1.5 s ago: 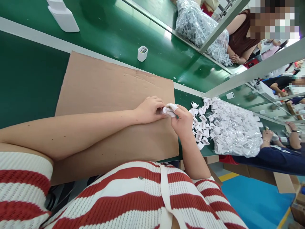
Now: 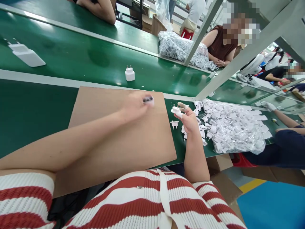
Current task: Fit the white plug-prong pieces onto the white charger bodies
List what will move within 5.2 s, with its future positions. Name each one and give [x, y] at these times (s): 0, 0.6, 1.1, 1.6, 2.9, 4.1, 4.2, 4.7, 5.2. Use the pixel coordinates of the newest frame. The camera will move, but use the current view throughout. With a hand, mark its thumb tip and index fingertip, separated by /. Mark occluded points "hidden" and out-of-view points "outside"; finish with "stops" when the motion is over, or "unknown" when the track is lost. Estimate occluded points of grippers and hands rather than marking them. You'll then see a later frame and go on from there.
white charger body: [148, 101] [157, 119] [155, 119] [154, 120] [132, 77] [108, 74] stops
white plug-prong piece: [175, 111] [169, 109] [157, 117] [155, 118] [129, 74] [104, 67] stops
white charger body: hidden hidden [192, 89] [192, 89] [192, 89] [177, 85] [178, 86] [156, 119] [157, 120]
white plug-prong piece: hidden hidden hidden hidden [168, 119] [165, 112] [171, 108] [167, 112] [165, 115]
left hand: [150, 103]/[151, 96] [161, 124]/[159, 119] [161, 123]/[159, 120] [161, 123]/[158, 121] [137, 83]/[130, 75] [174, 87]/[171, 85] [173, 89]/[170, 86] [159, 124]/[157, 116] [160, 124]/[157, 121]
right hand: [176, 112]/[178, 105] [170, 111]/[173, 108] [162, 119]/[160, 115] [160, 118]/[156, 114] [167, 122]/[165, 114] [163, 113]/[164, 109] [169, 108]/[169, 106] [168, 112]/[169, 108] [165, 116]/[168, 111]

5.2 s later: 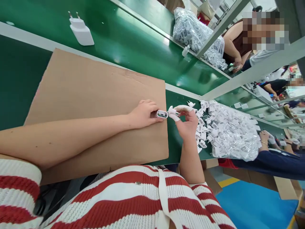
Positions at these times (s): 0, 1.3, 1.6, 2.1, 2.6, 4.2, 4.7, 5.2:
white charger body: [161, 114] [166, 116] [176, 124] [175, 125] [178, 101] [103, 21] stops
white plug-prong piece: [172, 111] [177, 117] [188, 127] [191, 132] [195, 104] [103, 6] stops
left hand: [164, 119]/[160, 115] [163, 118]/[157, 116] [159, 117]/[159, 114] [160, 115]/[156, 108] [165, 95]/[158, 89] [156, 110]/[147, 89] [157, 109]/[147, 89] [154, 109]/[144, 90]
right hand: [172, 113]/[176, 108] [164, 116]/[158, 108] [168, 124]/[177, 109] [186, 138]/[190, 133] [187, 134]/[190, 128] [195, 136]/[197, 138] unknown

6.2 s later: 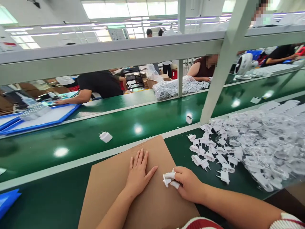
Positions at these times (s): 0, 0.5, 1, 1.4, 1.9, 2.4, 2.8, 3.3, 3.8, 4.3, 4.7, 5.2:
white charger body: [189, 118] [189, 118] [189, 118] [189, 118] [189, 118] [161, 138] [150, 188] [138, 196] [136, 196] [130, 198] [125, 210] [129, 138]
white plug-prong piece: [167, 180] [169, 182] [173, 172] [169, 176] [171, 175] [168, 178] [143, 197] outside outside [104, 217] [140, 180] [127, 133]
left hand: [154, 166]/[147, 152] [152, 165]/[146, 151] [154, 164]/[147, 151] [158, 162]/[148, 150] [162, 144]/[153, 136] [165, 130]/[165, 127] [170, 178]/[167, 160] [169, 174]/[169, 169] [169, 174]/[169, 171] [169, 173]/[169, 171] [164, 164]/[162, 158] [135, 134]/[129, 134]
right hand: [173, 183]/[167, 183] [165, 186]/[163, 179] [170, 174]/[166, 168] [175, 167]/[174, 162] [174, 167]/[173, 163] [173, 165]/[173, 161] [176, 167]/[173, 159] [170, 169]/[161, 168] [171, 167]/[161, 166] [172, 168]/[163, 170] [185, 150]/[180, 145] [190, 146]/[191, 144]

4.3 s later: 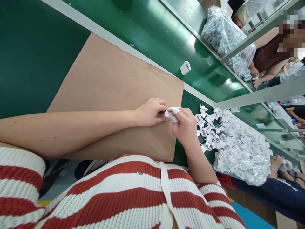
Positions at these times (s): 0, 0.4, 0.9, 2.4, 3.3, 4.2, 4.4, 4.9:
white charger body: [164, 114] [179, 107] [155, 44] outside stops
white plug-prong piece: [168, 114] [186, 103] [155, 36] outside stops
white charger body: [185, 68] [185, 68] [185, 68] [174, 114] [184, 108] [186, 46] stops
white plug-prong piece: hidden hidden [224, 126] [185, 117] [191, 105] [190, 36] stops
white charger body: [235, 109] [235, 109] [235, 109] [235, 109] [235, 109] [235, 109] [201, 79] [180, 109]
white plug-prong piece: hidden hidden hidden hidden hidden [196, 116] [197, 113] [194, 109]
left hand: [170, 119]/[168, 117] [172, 109]/[170, 103] [155, 52]/[148, 43] [175, 119]/[170, 116] [174, 109]/[171, 103] [196, 85]/[195, 69] [198, 85]/[196, 76] [174, 112]/[179, 103]
right hand: [177, 117]/[168, 113] [196, 114]/[194, 107] [198, 114]/[200, 114] [177, 114]/[176, 107] [197, 120]/[198, 109] [197, 111]/[197, 110] [196, 117]/[196, 105] [194, 112]/[196, 104]

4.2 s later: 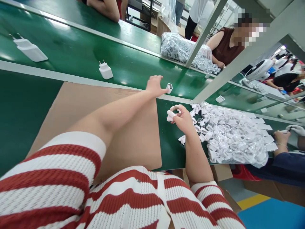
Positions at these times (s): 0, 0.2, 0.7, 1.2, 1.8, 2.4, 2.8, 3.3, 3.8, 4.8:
white charger body: [169, 88] [166, 85] [148, 113] [136, 120] [132, 122] [136, 123] [141, 124] [142, 116] [117, 73] [91, 64]
white plug-prong piece: [170, 116] [168, 113] [165, 112] [158, 118] [150, 122] [151, 123] [151, 122] [141, 113] [114, 69] [86, 58]
white charger body: [220, 99] [220, 99] [220, 99] [220, 99] [220, 99] [220, 99] [220, 99] [220, 99] [220, 99] [202, 92]
left hand: [168, 91]/[162, 79] [171, 90]/[167, 84] [148, 120]/[153, 111] [151, 128]/[152, 121] [150, 126]/[150, 125] [150, 127]/[149, 126] [150, 126]/[148, 125] [149, 120]/[147, 116] [126, 75]/[119, 73] [169, 90]/[171, 86]
right hand: [168, 112]/[170, 111] [166, 117]/[166, 107] [166, 114]/[165, 106] [156, 118]/[156, 110] [150, 121]/[145, 117] [151, 121]/[149, 121] [153, 122]/[148, 122] [169, 124]/[166, 114] [167, 121]/[166, 115] [159, 124]/[158, 120]

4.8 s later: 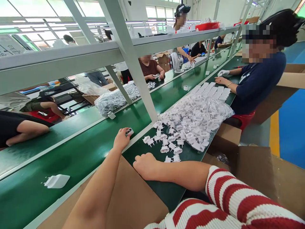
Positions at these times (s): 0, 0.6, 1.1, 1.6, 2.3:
white charger body: [129, 132] [109, 197] [118, 197] [117, 199] [117, 201]
white plug-prong piece: hidden [126, 172] [126, 179] [122, 188] [124, 190]
left hand: [130, 134]/[129, 130] [130, 186]/[126, 177] [134, 188]/[134, 181] [133, 187]/[133, 184] [133, 187]/[134, 186]
right hand: [142, 172]/[139, 170] [125, 174]/[126, 170] [126, 178]/[123, 173] [126, 183]/[117, 183] [129, 183]/[124, 187]

